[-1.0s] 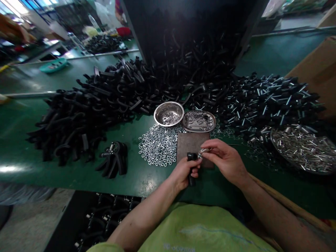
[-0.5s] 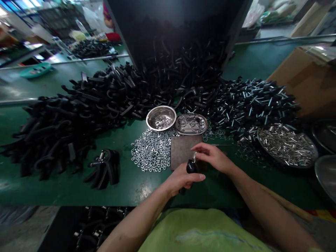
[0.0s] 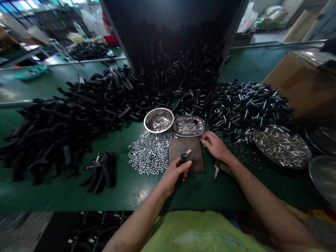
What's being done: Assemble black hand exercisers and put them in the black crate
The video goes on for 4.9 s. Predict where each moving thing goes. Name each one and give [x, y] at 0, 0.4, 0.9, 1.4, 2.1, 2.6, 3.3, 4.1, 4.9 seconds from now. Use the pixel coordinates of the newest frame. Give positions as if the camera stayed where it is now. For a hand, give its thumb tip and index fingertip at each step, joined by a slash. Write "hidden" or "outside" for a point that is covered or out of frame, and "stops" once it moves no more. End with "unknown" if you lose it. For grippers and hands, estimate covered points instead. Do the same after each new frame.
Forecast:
black hand exerciser: [183, 162] [189, 167] [189, 167] [179, 166] [184, 162] [181, 160] [182, 161] stops
metal spring: [188, 153] [193, 152] [195, 159] [175, 151] [178, 150] [176, 148] hidden hidden hidden
adjusting screw with black knob: hidden hidden hidden [202, 139] [187, 161] [185, 159] hidden hidden hidden
left hand: [191, 161]/[191, 163] [190, 153]/[196, 166] [193, 161]/[196, 170] [176, 152]/[179, 158] [180, 154]/[182, 159] [179, 154]/[180, 155] [187, 170]/[180, 156] [187, 170]/[181, 157] [187, 169]/[183, 152]
right hand: [203, 141]/[202, 142] [194, 157]/[192, 158] [211, 132]/[205, 131] [205, 141]/[200, 134] [191, 155]/[186, 155] [187, 158]/[185, 155] [158, 125]/[158, 127] [183, 150]/[184, 152] [187, 131]/[185, 132]

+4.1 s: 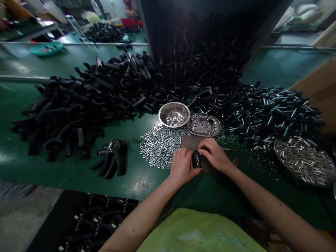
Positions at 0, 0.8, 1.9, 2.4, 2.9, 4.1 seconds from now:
black hand exerciser: [196, 160] [198, 161] [191, 162] [200, 162] [197, 160] [209, 163]
wooden-handled hammer: [235, 162] [235, 162] [235, 162] [246, 172] [258, 182] [275, 199]
left hand: [200, 170]/[195, 156] [201, 169]/[199, 151] [193, 151]/[198, 152] [205, 172]/[202, 153] [205, 171]/[198, 156] [221, 178]/[211, 160]
right hand: [200, 149]/[200, 151] [204, 130]/[200, 131] [202, 153]/[205, 154] [211, 156]/[213, 156] [249, 178]/[243, 171] [225, 170]/[222, 154]

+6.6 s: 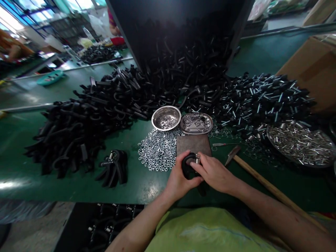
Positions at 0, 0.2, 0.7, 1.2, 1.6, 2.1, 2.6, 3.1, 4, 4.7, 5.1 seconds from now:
wooden-handled hammer: [268, 185] [268, 185] [268, 185] [268, 185] [268, 185] [268, 185] [268, 185] [261, 175] [237, 185] [227, 166] [227, 166]
left hand: [201, 178]/[189, 152] [200, 178]/[192, 154] [165, 123]/[166, 122] [164, 122]/[165, 121] [168, 130]/[168, 132] [190, 158]/[189, 161] [192, 161]/[190, 162] [185, 172]/[190, 159] [184, 171]/[186, 160] [196, 171]/[195, 162] [187, 150]/[189, 147]
right hand: [193, 164]/[194, 165] [194, 162]/[195, 164] [179, 123]/[178, 125] [162, 122]/[163, 117] [177, 122]/[175, 123] [192, 145]/[193, 148] [187, 152]/[187, 152] [249, 170]/[251, 168] [221, 173]/[212, 160] [224, 151]/[220, 150] [198, 129]/[198, 131]

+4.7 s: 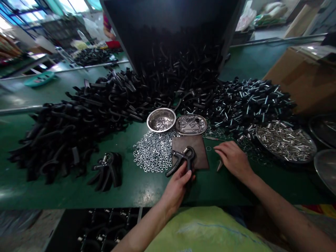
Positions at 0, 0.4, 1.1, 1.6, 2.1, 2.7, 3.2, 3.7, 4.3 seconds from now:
wooden-handled hammer: [220, 165] [220, 165] [220, 165] [220, 165] hidden hidden [252, 180] [219, 163] [225, 171]
left hand: [191, 170]/[190, 161] [182, 150]/[183, 147] [181, 129]/[182, 129] [180, 140]/[177, 142] [187, 158]/[185, 158] [189, 157]/[186, 156] [181, 167]/[188, 157] [179, 169]/[187, 157] [181, 167]/[180, 163]
right hand: [217, 150]/[214, 149] [193, 130]/[192, 132] [194, 134]/[192, 132] [190, 147]/[189, 148] [190, 147]/[189, 147] [190, 147]/[188, 148] [241, 174]/[244, 172] [208, 156]/[198, 145] [216, 165]/[206, 149]

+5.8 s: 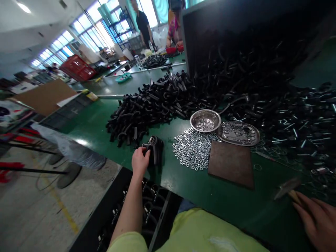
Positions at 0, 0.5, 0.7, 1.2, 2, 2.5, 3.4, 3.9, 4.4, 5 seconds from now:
black exerciser handle: hidden hidden hidden hidden [201, 134] [202, 144] [211, 161] [221, 168] [225, 169] [237, 178]
metal spring: hidden hidden hidden hidden hidden [279, 162] [249, 165] [248, 172] [251, 168] [249, 174]
left hand: [150, 150]/[147, 149] [147, 149]/[146, 148] [147, 146]/[145, 145] [223, 112]/[221, 110] [202, 135]/[198, 128] [198, 146]/[201, 147] [226, 161]/[220, 158] [237, 171]/[230, 167] [241, 172]/[236, 172] [258, 194]/[248, 186]

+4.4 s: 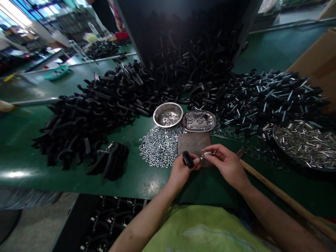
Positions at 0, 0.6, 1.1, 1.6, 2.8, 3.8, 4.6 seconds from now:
black exerciser handle: [188, 161] [199, 166] [192, 162] [200, 165] [192, 163] [187, 153] [192, 156]
metal spring: [208, 153] [207, 159] [196, 151] [204, 152] [190, 146] [191, 141] [196, 146]
left hand: [200, 160]/[197, 160] [215, 175]/[209, 169] [198, 161]/[197, 165] [202, 153]/[206, 165] [190, 151]/[193, 155] [198, 159]/[184, 148] [197, 166]/[190, 151]
right hand: [205, 156]/[204, 151] [206, 161]/[202, 160] [218, 149]/[217, 150] [204, 156]/[200, 155] [200, 158]/[195, 155] [193, 148]/[195, 157] [167, 118]/[165, 117]

